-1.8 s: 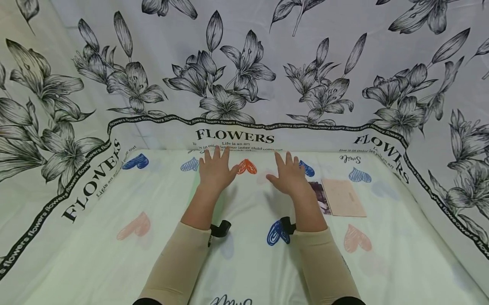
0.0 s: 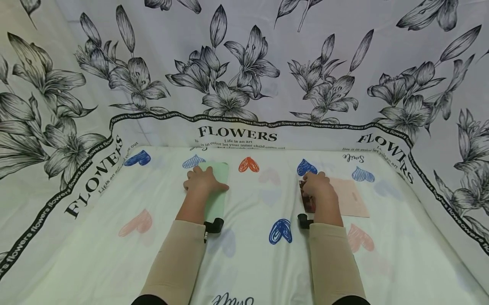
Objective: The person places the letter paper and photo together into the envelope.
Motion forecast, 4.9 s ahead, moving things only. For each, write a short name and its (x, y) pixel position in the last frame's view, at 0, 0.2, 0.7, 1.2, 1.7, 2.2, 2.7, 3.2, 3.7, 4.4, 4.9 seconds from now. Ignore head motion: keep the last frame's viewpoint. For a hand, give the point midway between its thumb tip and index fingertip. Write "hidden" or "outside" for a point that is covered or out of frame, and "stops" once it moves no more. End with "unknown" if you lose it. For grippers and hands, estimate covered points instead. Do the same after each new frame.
light green envelope: (211, 189) (209, 188) (208, 187) (204, 183) (205, 180) (214, 179) (223, 178) (229, 176) (230, 175) (234, 174) (235, 174)
dark purple photo: (315, 195) (315, 195) (314, 195) (312, 191) (308, 181) (292, 171) (290, 166) (285, 163) (282, 166) (278, 166) (270, 165)
left hand: (213, 178) (211, 178) (208, 172) (206, 168) (209, 170) (222, 173) (230, 175) (236, 174) (238, 173) (242, 174) (243, 173)
right hand: (300, 186) (300, 188) (301, 184) (310, 171) (313, 163) (305, 163) (303, 161) (299, 159) (296, 158) (294, 158) (284, 157)

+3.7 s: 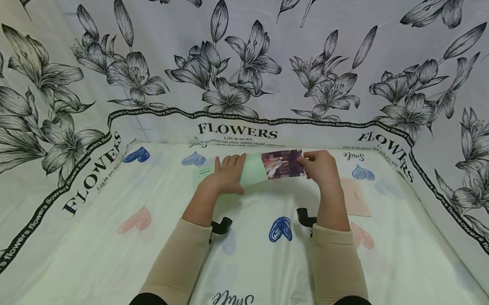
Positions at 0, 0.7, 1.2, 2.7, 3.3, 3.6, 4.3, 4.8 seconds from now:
light green envelope: (231, 173) (234, 172) (235, 172) (239, 170) (242, 171) (245, 173) stops
dark purple photo: (283, 164) (279, 164) (271, 164) hidden hidden hidden hidden hidden
left hand: (238, 171) (243, 172) (244, 171) (248, 169) (252, 172) (256, 173) stops
right hand: (297, 157) (295, 156) (285, 155) (268, 149) (267, 147) (267, 143) (272, 139) (270, 155)

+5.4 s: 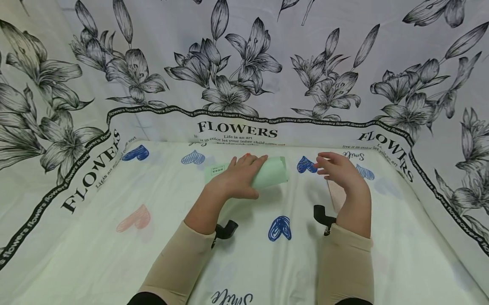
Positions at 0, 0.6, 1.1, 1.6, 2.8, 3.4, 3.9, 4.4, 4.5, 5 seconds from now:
pink letter paper: (348, 196) (348, 196) (348, 196) (347, 195) (347, 170) (329, 158) (310, 155) (299, 156) stops
right hand: (313, 156) (338, 176) (344, 199) (353, 200) (360, 167) (340, 157) (324, 151) (314, 149) (313, 149) (314, 157)

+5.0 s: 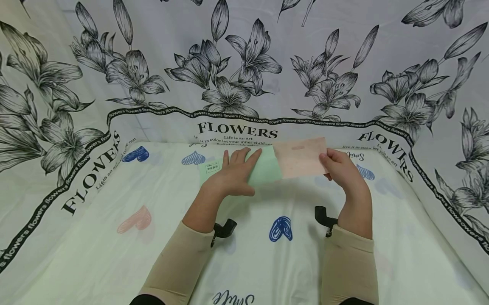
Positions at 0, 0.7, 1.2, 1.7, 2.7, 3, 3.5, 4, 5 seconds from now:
pink letter paper: (301, 158) (304, 160) (301, 159) (295, 159) (283, 160) (282, 160) (288, 160) (287, 158) (272, 159)
left hand: (251, 170) (253, 171) (253, 169) (258, 169) (259, 168) (259, 168) (261, 171) (260, 168) (258, 165)
right hand: (314, 157) (315, 160) (320, 151) (315, 151) (302, 154) (299, 153) (303, 156) (300, 152) (294, 146)

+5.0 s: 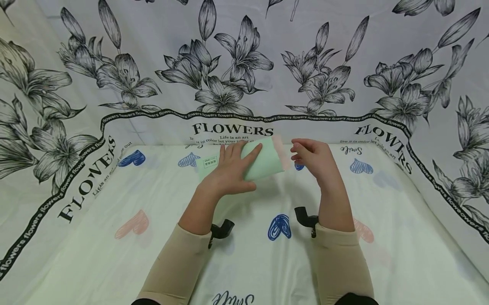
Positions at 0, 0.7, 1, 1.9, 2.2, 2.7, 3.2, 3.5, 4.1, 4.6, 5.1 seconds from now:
light green envelope: (240, 164) (242, 164) (242, 164) (247, 166) (249, 166) (249, 166) (248, 167) (250, 174) (250, 182) (249, 188) (249, 193)
left hand: (252, 164) (253, 165) (254, 165) (260, 169) (262, 170) (262, 170) (259, 171) (262, 177) (257, 190) (255, 197) (255, 202)
right hand: (288, 143) (283, 145) (280, 148) (275, 144) (275, 140) (277, 142) (303, 134) (307, 131) (298, 136) stops

